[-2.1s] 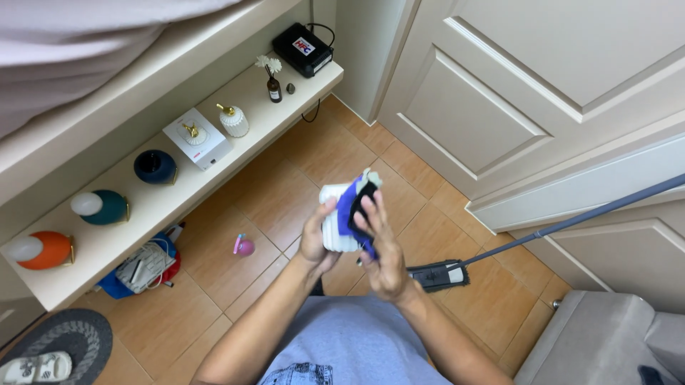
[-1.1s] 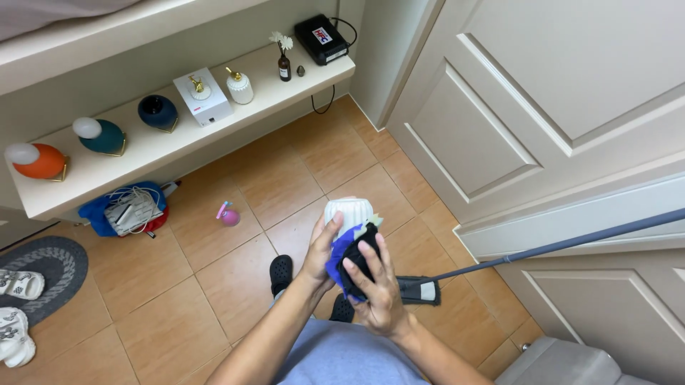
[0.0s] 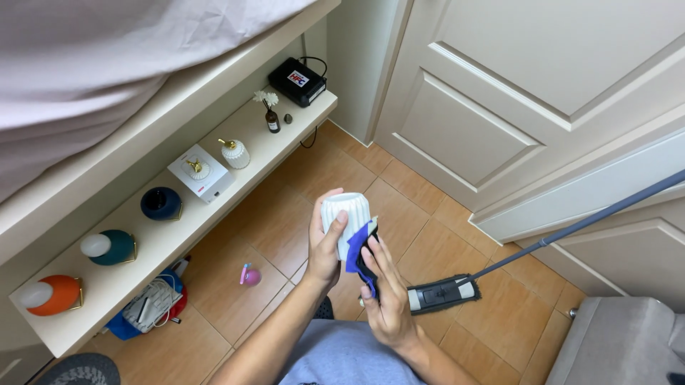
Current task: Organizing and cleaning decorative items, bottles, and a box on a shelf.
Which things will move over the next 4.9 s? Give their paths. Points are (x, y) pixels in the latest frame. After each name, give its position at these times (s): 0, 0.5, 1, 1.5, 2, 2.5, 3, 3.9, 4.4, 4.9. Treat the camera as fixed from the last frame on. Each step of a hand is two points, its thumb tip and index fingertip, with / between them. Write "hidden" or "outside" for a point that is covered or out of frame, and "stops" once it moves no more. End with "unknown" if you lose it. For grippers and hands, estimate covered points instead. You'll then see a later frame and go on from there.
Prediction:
white ribbed ceramic jar: (347, 221) (364, 225) (439, 276) (453, 291) (407, 273) (355, 228) (363, 243) (487, 326) (468, 315) (378, 260)
purple and black cleaning cloth: (363, 253) (383, 229) (459, 252) (480, 283) (432, 280) (369, 269) (387, 232) (537, 309) (521, 305) (401, 248)
left hand: (345, 215)/(345, 194) (370, 215)/(365, 195) (450, 269)/(432, 234) (472, 291)/(439, 257) (399, 264)/(401, 233) (340, 227)/(348, 203) (374, 253)/(375, 215) (509, 337)/(490, 287) (487, 328)/(473, 275) (373, 251)/(367, 224)
right hand: (364, 281)/(366, 247) (384, 261)/(385, 224) (468, 279)/(444, 242) (492, 317)/(471, 276) (442, 310)/(424, 265) (368, 300)/(367, 257) (392, 263)/(395, 211) (535, 318)/(509, 298) (507, 314)/(494, 290) (409, 251)/(395, 229)

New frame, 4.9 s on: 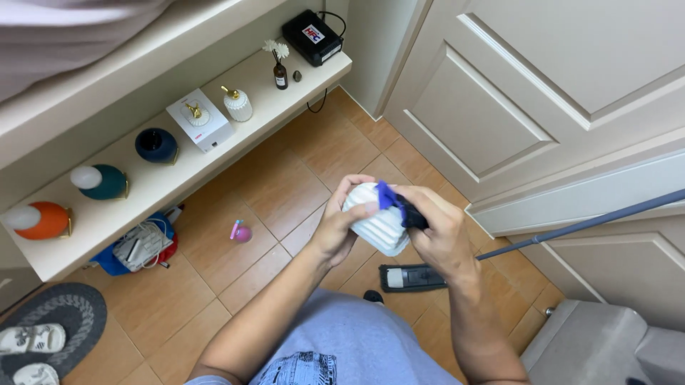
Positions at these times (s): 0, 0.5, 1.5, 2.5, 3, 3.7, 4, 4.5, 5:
white ribbed ceramic jar: (376, 219) (329, 187) (426, 234) (409, 229) (371, 192) (382, 203) (425, 213) (454, 232) (407, 218)
purple and black cleaning cloth: (401, 207) (357, 197) (460, 246) (439, 244) (411, 195) (410, 218) (449, 230) (481, 239) (435, 224)
left hand: (373, 208)/(369, 183) (316, 169)/(339, 165) (410, 214)/(422, 211) (404, 220)/(399, 199) (372, 202)/(360, 168) (376, 182)/(381, 174) (422, 193)/(421, 191) (457, 219)/(444, 206) (405, 200)/(404, 199)
right hand: (409, 212)/(398, 187) (332, 225)/(348, 198) (466, 272)/(459, 250) (415, 273)/(397, 250) (380, 208)/(371, 194) (411, 231)/(397, 227) (425, 250)/(417, 236) (462, 260)/(449, 250) (417, 250)/(411, 240)

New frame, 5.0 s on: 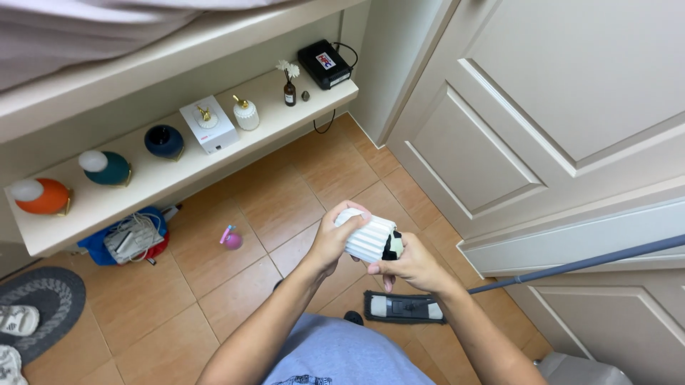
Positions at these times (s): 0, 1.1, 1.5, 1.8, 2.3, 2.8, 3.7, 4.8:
white ribbed ceramic jar: (367, 236) (343, 201) (379, 236) (399, 252) (392, 263) (320, 215) (306, 149) (283, 105)
purple and black cleaning cloth: (393, 246) (360, 210) (396, 256) (441, 259) (424, 243) (358, 208) (356, 222) (400, 264)
left hand: (367, 218)/(368, 218) (339, 167)/(347, 178) (386, 214)/(382, 218) (406, 250)/(399, 237) (402, 272)/(407, 233) (307, 221)/(318, 174) (316, 142)/(304, 142) (286, 110)/(269, 99)
right hand: (370, 268)/(369, 259) (351, 233)/(358, 204) (375, 268)/(384, 258) (415, 276)/(411, 263) (416, 261)/(405, 251) (357, 201)/(359, 180) (363, 197)/(349, 206) (401, 243)/(395, 252)

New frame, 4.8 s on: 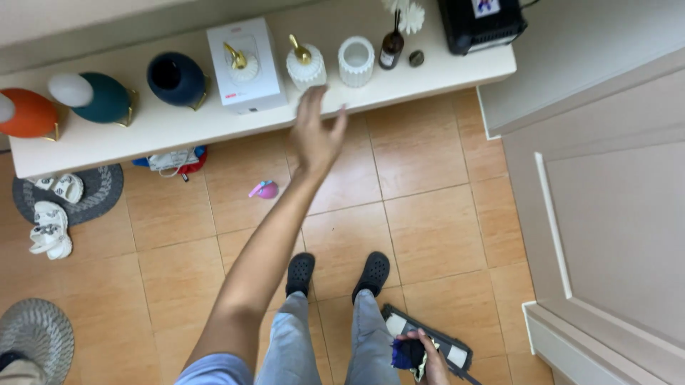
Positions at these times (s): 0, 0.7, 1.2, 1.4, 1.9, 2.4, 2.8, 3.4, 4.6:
purple and black cleaning cloth: (408, 354) (352, 372) outside outside outside (359, 274) (361, 258) (374, 297) (384, 312)
white jar lid with gold deer ornament: (241, 63) (254, 73) (325, 309) (348, 341) outside (368, 226) (363, 32) (361, 37) (355, 33)
left hand: (340, 103)/(319, 78) (236, 69)/(241, 70) (311, 318)/(314, 311) (335, 382)/(336, 366) outside (351, 231)/(354, 219) (354, 26)/(356, 22) (356, 21)/(358, 24) (378, 64)/(342, 46)
right hand: (422, 329)/(410, 333) (373, 352)/(360, 355) (304, 367)/(342, 322) outside/(362, 360) outside (361, 262)/(390, 223) (365, 241)/(389, 223) (379, 280)/(397, 268) (392, 293)/(404, 285)

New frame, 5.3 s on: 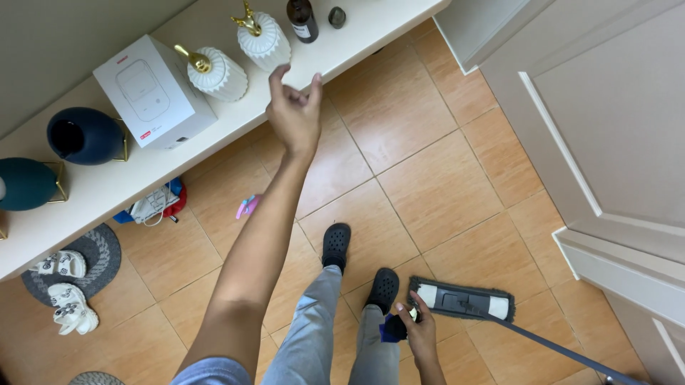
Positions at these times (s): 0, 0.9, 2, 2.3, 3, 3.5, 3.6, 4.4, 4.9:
purple and black cleaning cloth: (395, 326) (399, 330) outside outside outside outside outside outside outside
brown diffuser bottle with white flowers: (302, 18) (307, 16) outside outside outside outside outside outside outside
left hand: (308, 72)/(276, 58) (310, 12)/(311, 9) outside outside outside outside outside outside outside
right hand: (398, 303)/(410, 293) (403, 308)/(411, 301) outside outside outside outside outside outside outside

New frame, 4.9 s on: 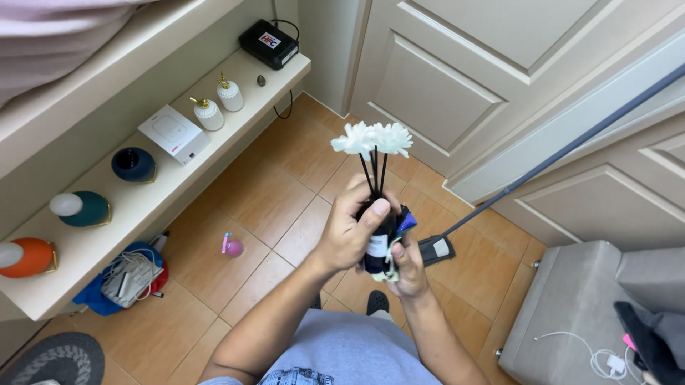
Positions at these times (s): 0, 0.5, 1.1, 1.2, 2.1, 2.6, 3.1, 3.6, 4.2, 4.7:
purple and black cleaning cloth: (400, 230) (393, 219) (432, 223) (439, 227) (426, 272) (418, 209) (397, 198) (444, 193) (453, 185) (418, 190)
brown diffuser bottle with white flowers: (378, 219) (364, 224) (405, 215) (411, 214) (398, 200) (382, 210) (371, 221) (408, 220) (455, 189) (394, 192)
left hand: (385, 204)/(390, 208) (379, 220)/(384, 221) (399, 228)/(409, 197) (406, 228)/(417, 194) (394, 210)/(409, 195) (387, 229)/(387, 198) (379, 247)/(383, 212) (420, 246)/(401, 197) (446, 220)/(434, 175) (405, 218)/(389, 169)
right hand: (397, 249)/(382, 212) (390, 235)/(373, 206) (402, 244)/(408, 214) (421, 241)/(416, 215) (440, 291)/(424, 237) (418, 227)/(398, 191) (395, 219)/(373, 209) (431, 212)/(411, 194) (453, 191)/(443, 165) (414, 208)/(398, 176)

